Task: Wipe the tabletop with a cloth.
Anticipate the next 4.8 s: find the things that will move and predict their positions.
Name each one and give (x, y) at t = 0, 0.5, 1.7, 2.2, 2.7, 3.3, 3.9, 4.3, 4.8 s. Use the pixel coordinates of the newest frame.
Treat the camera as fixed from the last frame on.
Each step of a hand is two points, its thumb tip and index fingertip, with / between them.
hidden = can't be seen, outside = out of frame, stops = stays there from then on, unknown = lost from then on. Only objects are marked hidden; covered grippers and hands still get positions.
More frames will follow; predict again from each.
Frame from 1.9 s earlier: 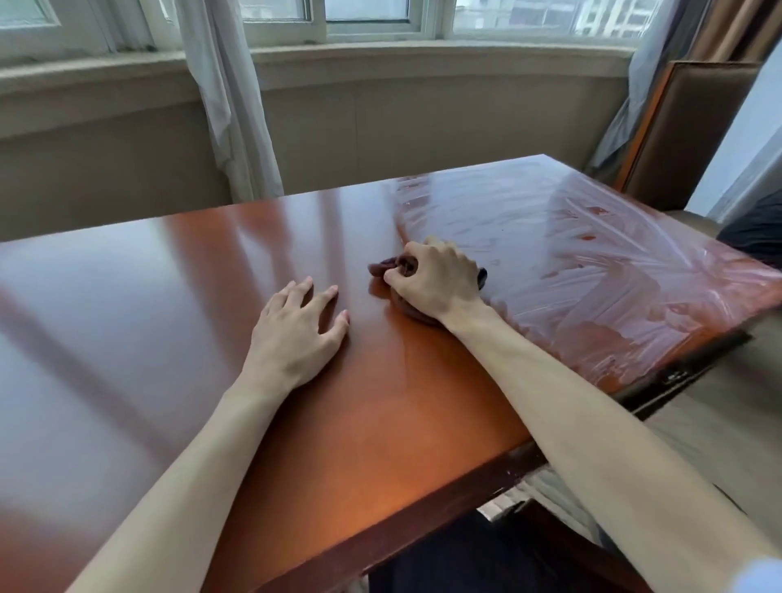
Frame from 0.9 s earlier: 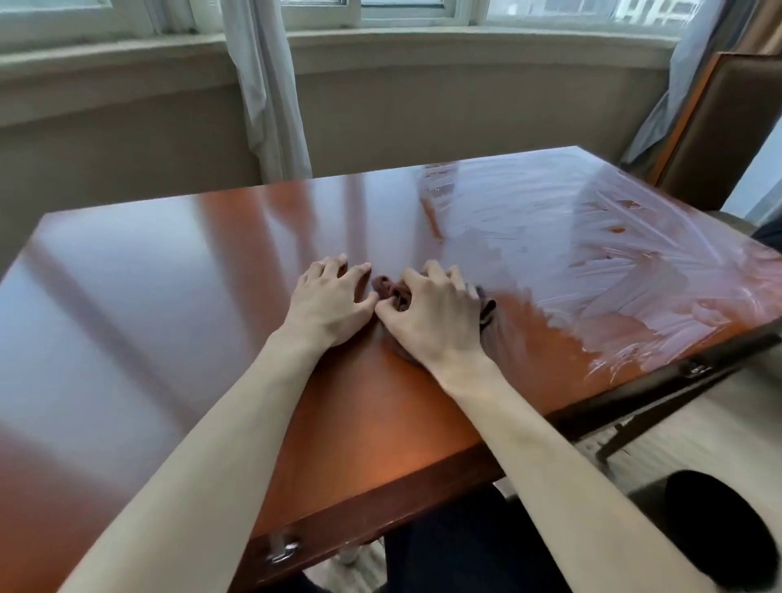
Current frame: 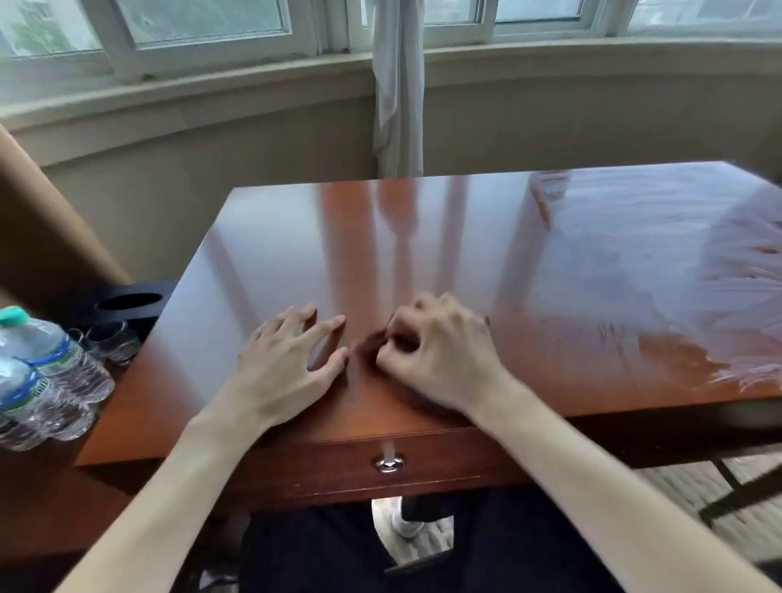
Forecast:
dark brown cloth: (422, 357) (488, 256) (595, 271) (574, 299) (540, 195) (550, 260) (506, 304) (465, 294) (523, 254)
left hand: (345, 350)/(342, 315) (398, 322)/(389, 295) (514, 304)/(508, 274) (511, 274)/(504, 255) (489, 226)/(483, 210) (486, 231)/(482, 212) (471, 251)/(463, 229) (431, 285)/(415, 250) (479, 216)/(476, 200)
right hand: (384, 347)/(398, 340) (453, 240)/(466, 242) (560, 260)/(572, 259) (545, 283)/(555, 282) (517, 185)/(527, 189) (524, 248)/(531, 251) (488, 300)/(492, 297) (443, 286)/(450, 285) (502, 245)/(509, 246)

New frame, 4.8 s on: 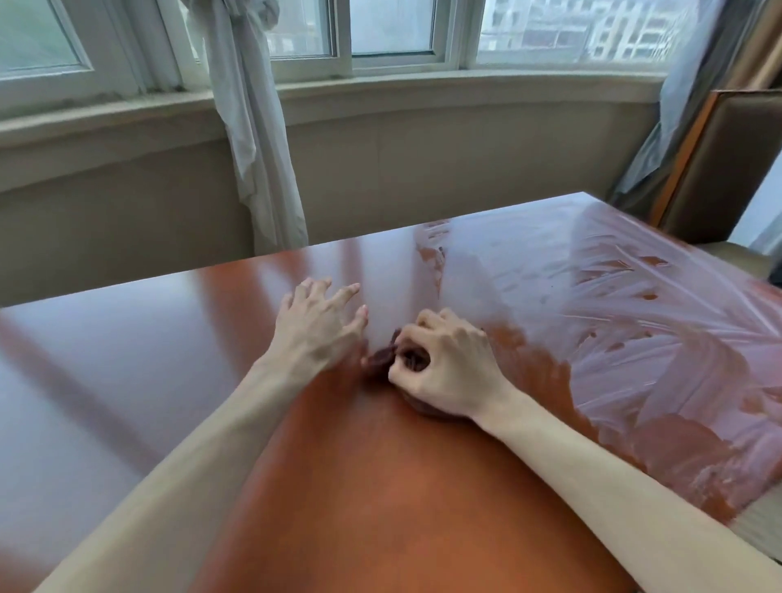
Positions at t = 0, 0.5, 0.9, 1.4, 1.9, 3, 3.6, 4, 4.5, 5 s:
dark brown cloth: (424, 368) (414, 238) (448, 385) (414, 221) (453, 379) (458, 348) (436, 259) (467, 368) (433, 229) (479, 374)
left hand: (364, 312)/(357, 285) (362, 290)/(353, 267) (362, 294)/(353, 272) (362, 292)/(352, 269) (362, 297)/(353, 275) stops
right hand: (397, 363)/(406, 356) (390, 230)/(402, 232) (425, 388)/(426, 376) (388, 214)/(401, 215) (425, 375)/(430, 364) (432, 340)/(440, 335) (412, 253)/(422, 253) (444, 359)/(448, 350) (409, 223)/(419, 224) (456, 367)/(460, 360)

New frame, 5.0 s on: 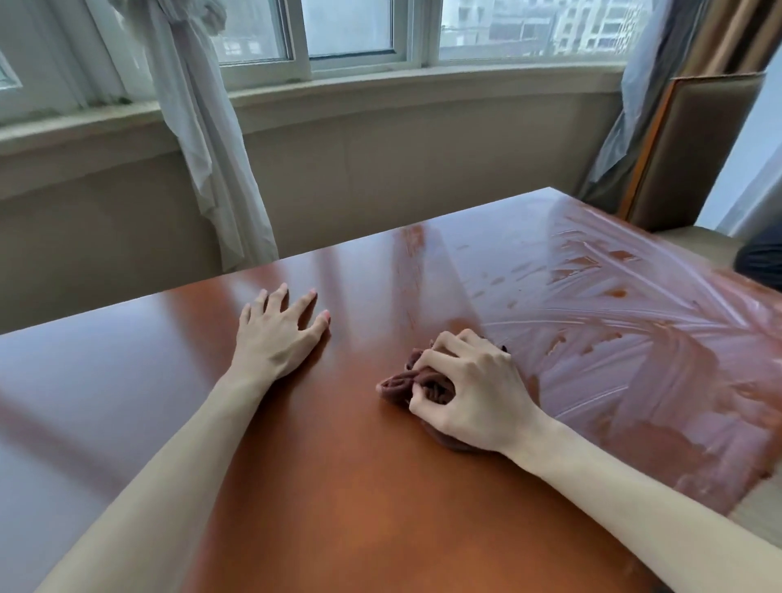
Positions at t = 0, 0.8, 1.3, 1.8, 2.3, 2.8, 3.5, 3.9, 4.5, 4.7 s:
dark brown cloth: (444, 394) (424, 326) (403, 252) (422, 316) (409, 259) (422, 299) (412, 223) (453, 357) (418, 225) (422, 241)
left hand: (325, 315)/(313, 291) (328, 311)/(313, 291) (353, 313)/(340, 286) (354, 315)/(342, 289) (353, 314)/(342, 287) (356, 312)/(341, 289) (372, 311)/(359, 283) stops
right hand: (418, 388)/(424, 380) (394, 319)/(406, 318) (376, 245)/(388, 246) (395, 312)/(406, 311) (382, 251)/(393, 251) (395, 294)/(406, 293) (387, 217)/(395, 215) (424, 353)/(431, 347) (396, 218)/(404, 221) (398, 235)/(409, 237)

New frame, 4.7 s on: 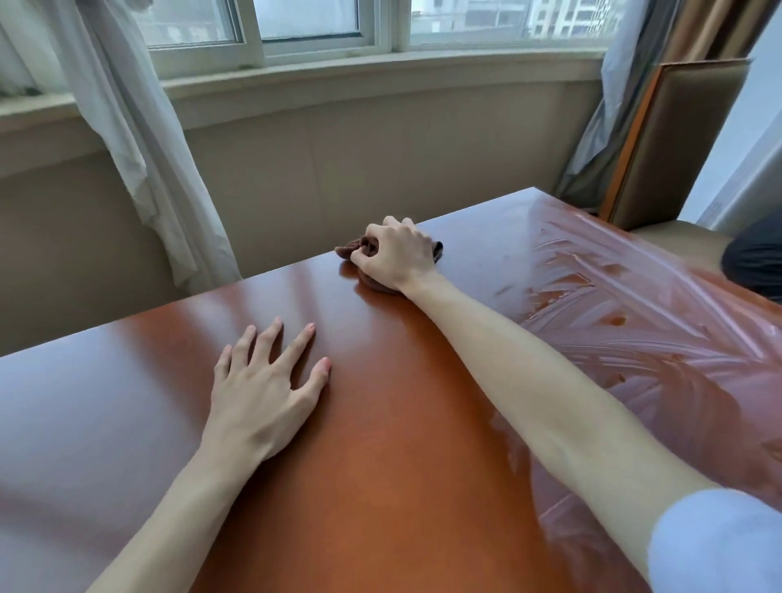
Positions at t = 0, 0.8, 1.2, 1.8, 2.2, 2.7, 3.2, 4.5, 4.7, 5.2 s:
dark brown cloth: (387, 259) (382, 235) (418, 388) (384, 246) (427, 430) (487, 551) outside outside outside (499, 502)
left hand: (325, 362)/(312, 323) (323, 360)/(311, 320) (325, 363)/(310, 328) (322, 362)/(309, 323) (323, 370)/(315, 339) outside/(364, 525) outside/(366, 516) outside outside (373, 534)/(380, 456)
right hand: (358, 254)/(372, 255) (354, 229)/(364, 229) (386, 384)/(397, 375) (353, 242)/(364, 239) (389, 427)/(403, 415) (428, 542)/(450, 513) outside outside outside (450, 487)/(474, 468)

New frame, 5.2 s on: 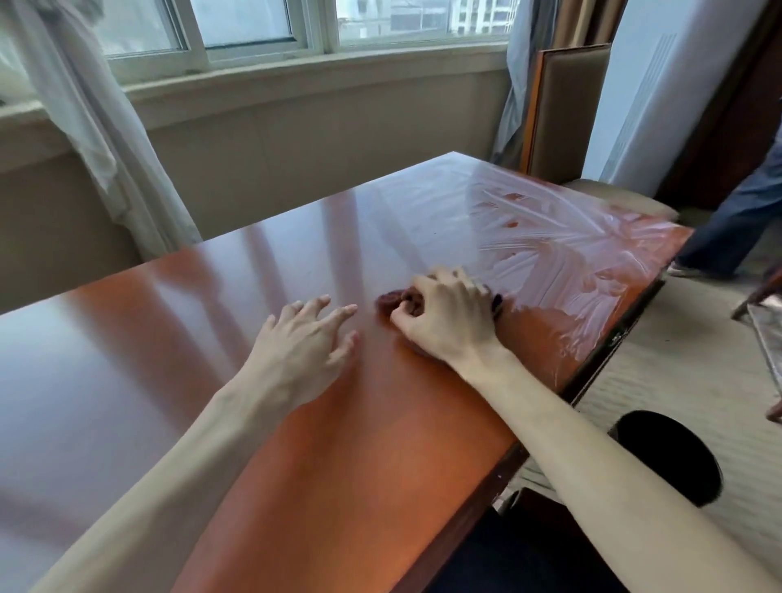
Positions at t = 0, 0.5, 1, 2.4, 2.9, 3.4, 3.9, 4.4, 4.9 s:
dark brown cloth: (434, 315) (371, 221) (411, 307) (374, 212) (373, 218) (378, 223) (371, 214) (384, 240) (372, 197)
left hand: (357, 333)/(356, 300) (338, 272)/(322, 250) (338, 274)/(322, 254) (332, 241)/(319, 224) stops
right hand: (402, 309)/(417, 303) (345, 217)/(358, 216) (389, 305)/(391, 298) (349, 206)/(359, 205) (346, 216)/(360, 214) (352, 220)/(365, 221) (348, 209)/(359, 212) (358, 236)/(371, 235) (349, 193)/(358, 194)

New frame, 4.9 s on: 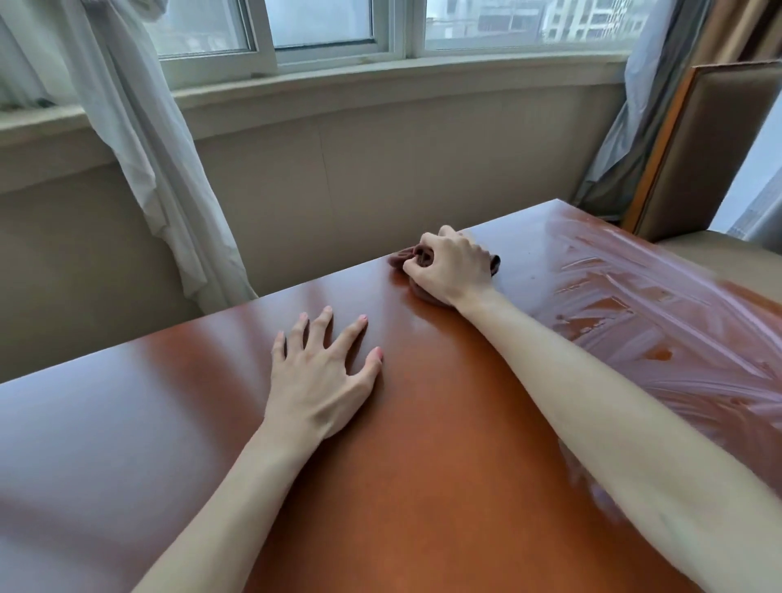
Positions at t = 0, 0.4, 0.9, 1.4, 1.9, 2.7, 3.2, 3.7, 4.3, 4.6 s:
dark brown cloth: (441, 269) (477, 442) (443, 235) (475, 435) (447, 247) (465, 364) (454, 252) (477, 384) (452, 263) (492, 459)
left hand: (375, 352)/(362, 314) (375, 354)/(360, 319) (376, 348)/(361, 310) (379, 347)/(366, 317) (373, 341)/(358, 306) (370, 344)/(357, 312) (371, 337)/(358, 305) (401, 341)/(382, 308) (399, 338)/(380, 302) (400, 341)/(380, 310)
right hand: (411, 262)/(422, 261) (441, 439)/(448, 421) (413, 226)/(424, 224) (441, 429)/(448, 412) (418, 237)/(427, 237) (434, 355)/(446, 347) (428, 245)/(439, 245) (444, 373)/(458, 366) (423, 258)/(436, 259) (462, 454)/(470, 441)

